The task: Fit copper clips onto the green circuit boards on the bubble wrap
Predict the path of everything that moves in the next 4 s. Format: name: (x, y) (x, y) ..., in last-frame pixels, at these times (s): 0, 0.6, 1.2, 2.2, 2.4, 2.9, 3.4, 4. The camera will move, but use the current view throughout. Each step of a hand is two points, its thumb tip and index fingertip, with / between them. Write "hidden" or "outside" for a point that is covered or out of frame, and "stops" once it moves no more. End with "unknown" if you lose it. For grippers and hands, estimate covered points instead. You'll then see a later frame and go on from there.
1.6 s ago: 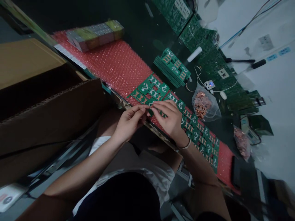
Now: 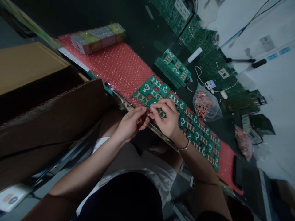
handful of copper clips: (140, 121) (138, 120) (137, 120) (137, 119) (136, 118) (160, 137) hidden hidden
small copper clip: (149, 110) (149, 113) (151, 95) (152, 93) stops
small copper clip: hidden hidden hidden hidden hidden hidden (186, 142) (181, 138)
left hand: (149, 107)/(151, 113) (153, 112)/(151, 114) (144, 107)/(147, 109) (143, 106)/(147, 110) (138, 102)/(147, 107) (168, 124)/(166, 130) (189, 143)/(183, 144) (183, 138)/(179, 137)
right hand: (153, 109)/(151, 109) (153, 118)/(148, 115) (153, 94)/(150, 95) (153, 93)/(150, 94) (155, 98)/(152, 95) (165, 131)/(163, 132) (187, 147)/(187, 144) (185, 140)/(180, 138)

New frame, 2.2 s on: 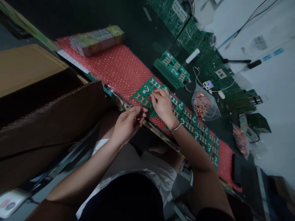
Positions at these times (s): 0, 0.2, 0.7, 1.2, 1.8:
handful of copper clips: (137, 120) (137, 120) (161, 137) hidden hidden
small copper clip: hidden hidden hidden (186, 142) (181, 138)
left hand: (143, 108)/(147, 111) (139, 104)/(147, 108) (168, 125)/(166, 130) (189, 142)/(182, 143) (183, 138)/(179, 137)
right hand: (152, 94)/(150, 95) (154, 99)/(151, 96) (165, 132)/(163, 132) (187, 146)/(187, 144) (185, 140)/(180, 138)

